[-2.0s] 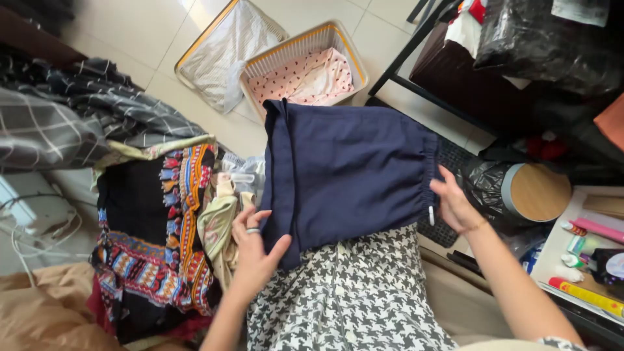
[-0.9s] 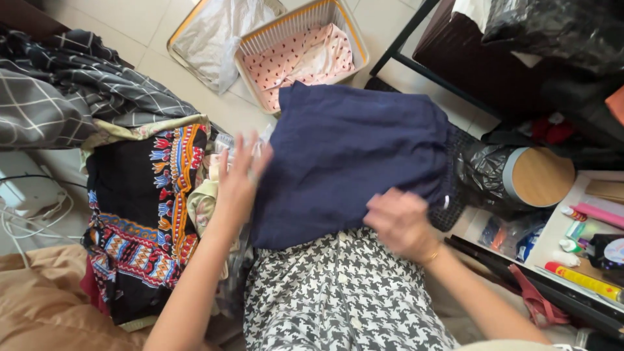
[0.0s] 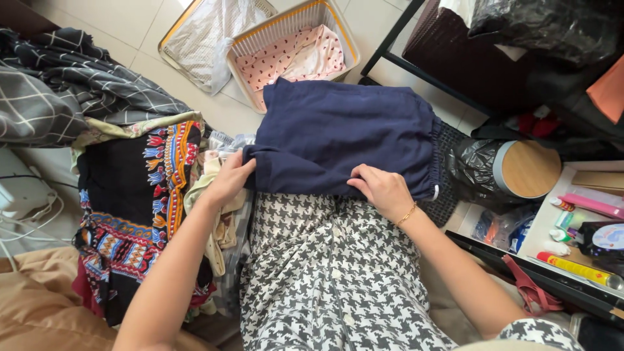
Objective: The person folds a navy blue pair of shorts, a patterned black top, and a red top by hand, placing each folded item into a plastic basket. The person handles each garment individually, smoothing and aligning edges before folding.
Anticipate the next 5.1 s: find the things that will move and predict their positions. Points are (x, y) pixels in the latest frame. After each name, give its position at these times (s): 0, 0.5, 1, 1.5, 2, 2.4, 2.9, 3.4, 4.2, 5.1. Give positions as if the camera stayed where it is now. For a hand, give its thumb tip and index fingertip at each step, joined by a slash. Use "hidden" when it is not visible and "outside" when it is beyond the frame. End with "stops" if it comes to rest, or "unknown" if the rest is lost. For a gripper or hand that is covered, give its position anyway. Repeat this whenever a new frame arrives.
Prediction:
navy blue drawstring shorts: (346, 139) (347, 143) (351, 145) (334, 155) (331, 137) (342, 134) (345, 135) (318, 71) (284, 46) (289, 43)
left hand: (258, 159)/(266, 156) (260, 161)/(261, 158) (283, 191)/(254, 190) (282, 184)/(269, 180) (269, 196)/(273, 168) (308, 199)/(305, 165) (291, 180)/(290, 133) (280, 140)/(270, 95) (280, 104)/(264, 87) (288, 112)/(266, 80)
right hand: (348, 182)/(357, 176) (302, 200)/(282, 178) (280, 175)/(265, 147) (292, 130)/(268, 113) (295, 96)/(289, 94) (322, 96)/(313, 95) (421, 140)/(403, 141) (387, 67)/(387, 38) (327, 58)/(328, 32) (332, 71)/(332, 44)

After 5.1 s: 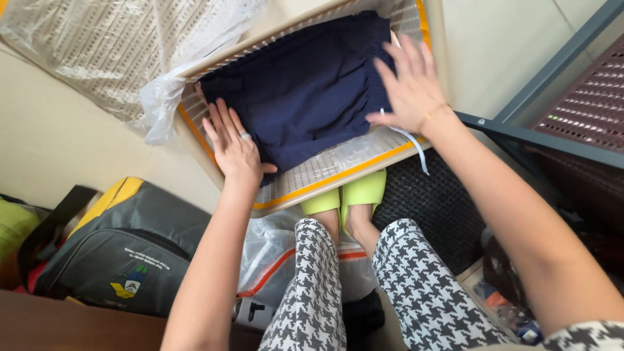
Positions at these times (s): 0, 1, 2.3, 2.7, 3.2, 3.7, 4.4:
black top with colorful pattern: outside outside outside (279, 177) (356, 282) outside outside
left hand: (272, 169)/(228, 107) (286, 161)/(258, 116) (288, 236)/(246, 176) (335, 312)/(325, 272) unknown
right hand: (369, 119)/(380, 59) (393, 137)/(371, 128) (493, 220)/(597, 159) (419, 246)/(415, 221) outside unknown

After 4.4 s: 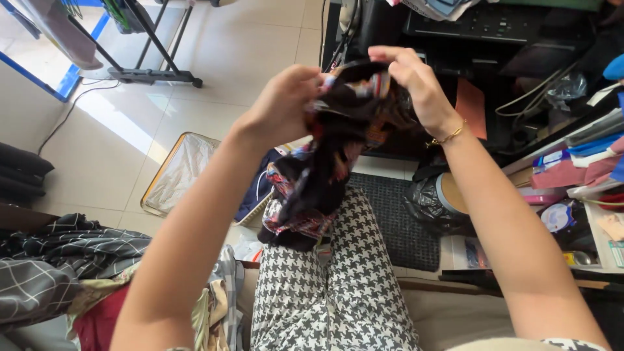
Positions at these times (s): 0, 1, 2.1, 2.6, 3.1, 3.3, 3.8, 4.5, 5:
black top with colorful pattern: (331, 146) (333, 113) (296, 134) (298, 140) (309, 149) (314, 144) (312, 166) (318, 161) (317, 166)
left hand: (318, 74)/(334, 93) (237, 46)/(221, 25) (227, 69)/(209, 46) (220, 69)/(211, 55) (211, 106)/(220, 94) (193, 102)/(198, 94) (210, 134)/(201, 128) (200, 146)/(195, 138) (197, 123)/(193, 120)
right hand: (394, 76)/(374, 54) (420, 58)/(424, 38) (404, 98)/(375, 88) (403, 107)/(389, 108) (405, 113)/(421, 90) (445, 89)/(461, 74) (424, 120)/(426, 111) (433, 129)/(444, 126) (453, 105)/(452, 99)

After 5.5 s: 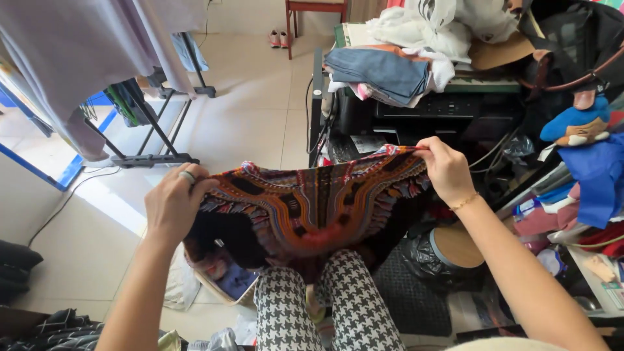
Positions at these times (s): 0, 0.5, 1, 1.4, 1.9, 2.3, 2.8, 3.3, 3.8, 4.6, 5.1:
black top with colorful pattern: (314, 210) (320, 216) (319, 222) (317, 226) (316, 222) (318, 214) (294, 239) (282, 186) (267, 231) (308, 225) (322, 225)
left hand: (213, 180)/(202, 178) (197, 181)/(194, 181) (195, 185)/(190, 185) (192, 195)/(189, 194) (195, 189)/(196, 189) (207, 187)/(205, 189) (266, 135)/(266, 141) (223, 90)/(236, 97) (124, 175)/(124, 174) (177, 215)/(170, 198) (325, 227)/(323, 212)
right hand: (419, 148)/(422, 146) (426, 157)/(431, 156) (426, 163)/(431, 161) (424, 165)/(428, 164) (416, 161)/(425, 161) (422, 148)/(432, 146) (322, 239)/(322, 212) (270, 254)/(282, 255) (368, 197)/(368, 174) (446, 170)/(431, 160) (323, 198)/(322, 182)

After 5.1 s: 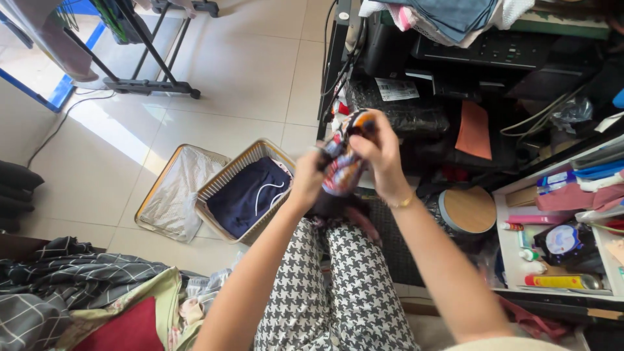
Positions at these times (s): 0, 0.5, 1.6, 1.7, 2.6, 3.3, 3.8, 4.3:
black top with colorful pattern: (341, 175) (347, 179) (367, 200) (364, 203) (292, 224) (333, 208) (421, 287) (418, 323)
left hand: (342, 177)/(341, 161) (303, 155)/(307, 147) (331, 200)/(335, 192) (336, 201)/(345, 202) outside (231, 297)/(193, 285) outside/(348, 311) (281, 277)/(283, 265)
right hand: (351, 148)/(349, 128) (385, 166)/(387, 157) (403, 166)/(377, 159) (402, 167)/(378, 158) (296, 196)/(287, 189) (345, 189)/(342, 169) (426, 266)/(437, 220) (473, 220)/(481, 169)

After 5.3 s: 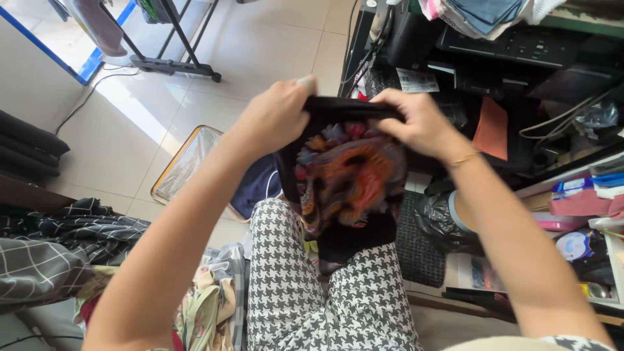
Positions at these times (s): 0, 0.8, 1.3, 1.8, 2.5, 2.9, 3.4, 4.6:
black top with colorful pattern: (346, 175) (302, 112) (319, 182) (364, 292) (321, 251) (342, 231) (359, 204) (337, 205)
left hand: (302, 108)/(310, 97) (100, 33)/(95, 20) (147, 172)/(135, 153) (71, 277)/(89, 246) (221, 264)/(230, 263) (180, 190)/(193, 191) (195, 166)/(195, 182) (178, 181)/(185, 182)
right hand: (376, 127)/(370, 112) (536, 53)/(545, 45) (518, 168)/(511, 160) (594, 264)/(583, 261) (438, 289)/(430, 285) (529, 232)/(525, 231) unknown

